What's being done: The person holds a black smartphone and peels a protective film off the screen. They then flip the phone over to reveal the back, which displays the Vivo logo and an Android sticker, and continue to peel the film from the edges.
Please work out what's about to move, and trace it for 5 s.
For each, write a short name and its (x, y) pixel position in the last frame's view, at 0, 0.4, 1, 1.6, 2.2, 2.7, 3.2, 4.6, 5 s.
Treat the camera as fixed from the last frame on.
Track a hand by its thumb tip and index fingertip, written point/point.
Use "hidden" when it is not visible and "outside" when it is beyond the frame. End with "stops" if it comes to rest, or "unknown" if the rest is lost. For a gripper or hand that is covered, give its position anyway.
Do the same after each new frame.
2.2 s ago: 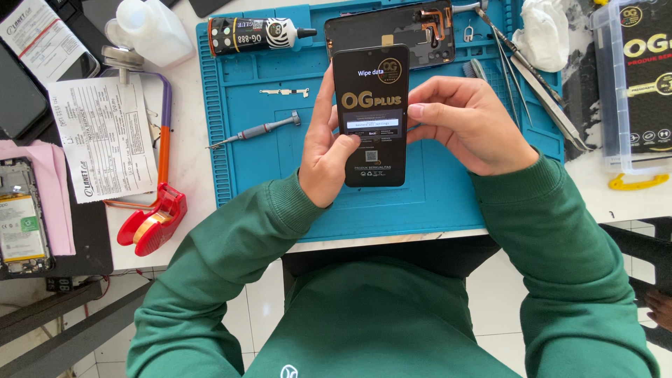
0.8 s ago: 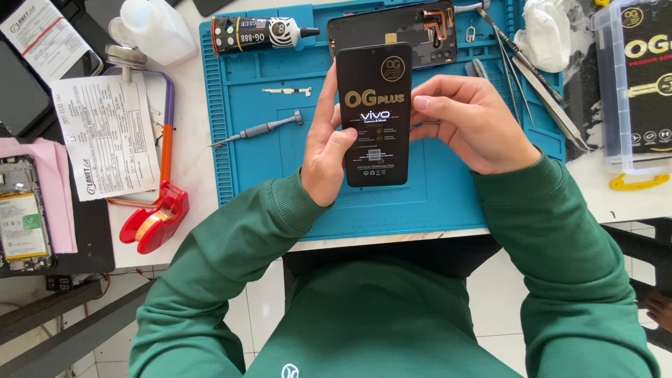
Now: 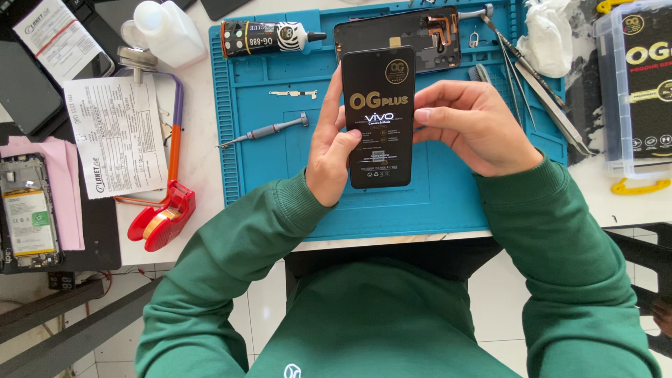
left hand: (355, 135)/(344, 71) (355, 134)/(344, 71) (367, 137)/(343, 71) (361, 142)/(344, 71) (366, 141)/(344, 71) (360, 142)/(344, 71) (367, 128)/(343, 71) (349, 126)/(345, 69) (348, 126)/(346, 68)

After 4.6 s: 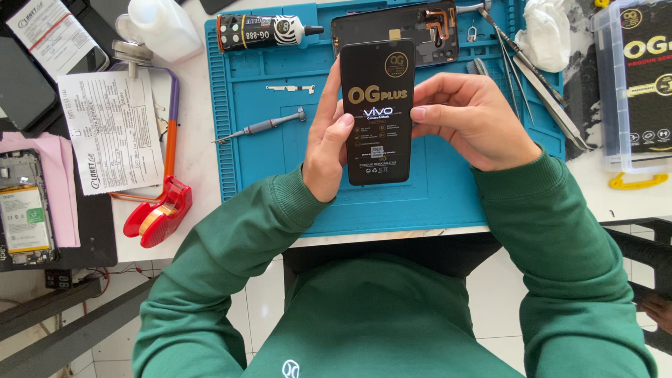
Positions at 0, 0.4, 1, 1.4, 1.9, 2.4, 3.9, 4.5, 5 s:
black Vivo smartphone: (378, 112) (378, 111) (378, 104) (388, 91) (389, 89) (389, 89) (378, 123) stops
clear OG Plus protective film: (378, 112) (378, 111) (378, 104) (388, 91) (389, 89) (389, 89) (378, 123) stops
left hand: (347, 119)/(343, 63) (346, 119)/(343, 61) (346, 113)/(337, 56) (347, 105)/(364, 89) (354, 111)/(367, 91) (352, 109)/(365, 92) (345, 131)/(355, 123) (342, 129)/(352, 122) (343, 130)/(349, 124)
right hand: (416, 117)/(411, 106) (415, 116)/(410, 104) (415, 117)/(413, 97) (423, 105)/(423, 84) (425, 103)/(425, 79) (428, 104)/(419, 82) (411, 139)/(397, 126) (406, 138)/(393, 121) (402, 128)/(392, 116)

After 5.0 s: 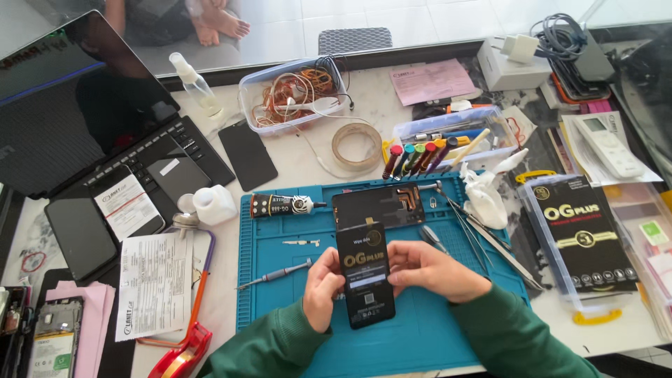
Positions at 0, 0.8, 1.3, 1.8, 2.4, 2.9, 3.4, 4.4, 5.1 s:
black Vivo smartphone: (366, 275) (365, 263) (364, 267) (366, 260) (365, 258) (361, 268) (360, 269) (368, 254) (362, 268)
clear OG Plus protective film: (366, 275) (365, 263) (364, 267) (366, 260) (365, 258) (361, 268) (360, 269) (368, 254) (362, 268)
left hand: (341, 282)/(346, 277) (346, 277)/(350, 265) (360, 280)/(351, 262) (354, 282)/(352, 257) (359, 281)/(352, 257) (348, 264)/(351, 262) (342, 262)/(347, 265) (336, 263)/(353, 247) (333, 252)/(349, 252)
right hand: (385, 283)/(378, 273) (387, 281)/(377, 266) (386, 284)/(376, 270) (389, 276)/(378, 261) (389, 276)/(378, 261) (386, 284)/(373, 270) (386, 285)/(373, 270) (396, 263)/(380, 251) (390, 278)/(374, 266)

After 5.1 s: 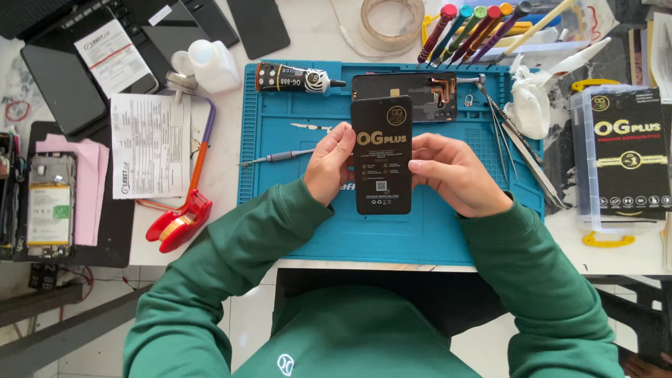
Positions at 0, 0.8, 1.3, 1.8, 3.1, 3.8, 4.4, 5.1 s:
black Vivo smartphone: (382, 155) (390, 151) (387, 148) (399, 170) (373, 144) (376, 140) (383, 150) (380, 147)
clear OG Plus protective film: (382, 155) (389, 152) (386, 149) (400, 168) (359, 217) (486, 264) (562, 120) (641, 128)
left hand: (351, 133)/(370, 138) (361, 137)/(375, 146) (364, 138)/(408, 144) (376, 154)/(416, 177) (346, 129)/(391, 142) (347, 130)/(395, 140) (353, 136)/(404, 147) (350, 133)/(400, 142)
right hand: (413, 167)/(397, 154) (416, 159)/(402, 146) (411, 167)/(403, 153) (445, 135)/(444, 124) (372, 264)/(370, 262) (582, 216)/(576, 218) (569, 177)/(575, 175) (651, 161)/(651, 130)

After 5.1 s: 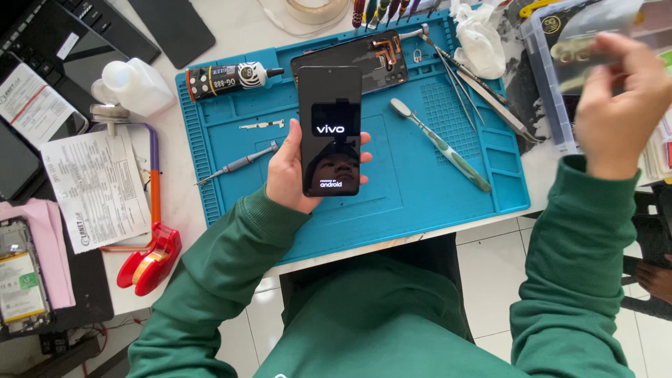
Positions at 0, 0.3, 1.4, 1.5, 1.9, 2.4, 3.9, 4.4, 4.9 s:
black Vivo smartphone: (331, 131) (329, 130) (326, 131) (327, 131) (329, 134) (332, 136) (323, 121) (325, 120) (333, 110)
clear OG Plus protective film: (590, 44) (597, 44) (623, 42) (581, 73) stops
green and white toothbrush: (441, 145) (441, 145) (441, 145) (441, 145) (441, 145) (443, 122) (389, 76) stops
left hand: (294, 124)/(351, 120) (294, 123)/(350, 119) (290, 122)/(348, 120) (290, 123)/(350, 122) (292, 125)/(348, 125) (290, 125)/(358, 128) (293, 126)/(327, 116) (294, 120)/(321, 110) (277, 118)/(287, 100)
right hand: (606, 77)/(599, 44) (633, 88)/(647, 9) (564, 69)/(582, 28) (483, 95)/(486, 70) (397, 124)/(416, 116) (430, 136)/(438, 110) (359, 129)/(343, 123) (358, 128)/(344, 125) (366, 117)/(352, 112)

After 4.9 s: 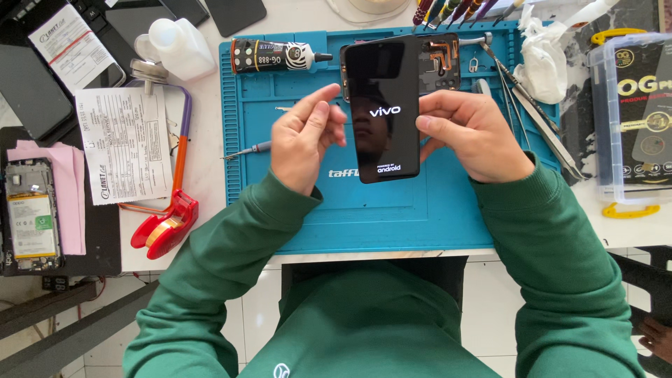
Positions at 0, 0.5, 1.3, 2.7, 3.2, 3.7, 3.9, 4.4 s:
black Vivo smartphone: (384, 110) (395, 101) (409, 80) (404, 84) (384, 108) (378, 120) (379, 122) (380, 127)
grey precision screwdriver: (258, 148) (258, 148) (268, 146) (253, 134) (259, 129) stops
left hand: (324, 108)/(337, 91) (279, 79)/(284, 70) (279, 135)/(262, 127) (274, 137)/(249, 147) (330, 110)/(345, 98) (347, 129)/(367, 116) (348, 132)/(368, 118) (347, 136)/(365, 123)
right hand: (418, 124)/(403, 116) (429, 119)/(417, 110) (443, 101)/(437, 94) (439, 103)/(430, 92) (422, 123)/(411, 113) (411, 135)/(395, 129) (411, 139)/(394, 133) (409, 143)/(392, 140)

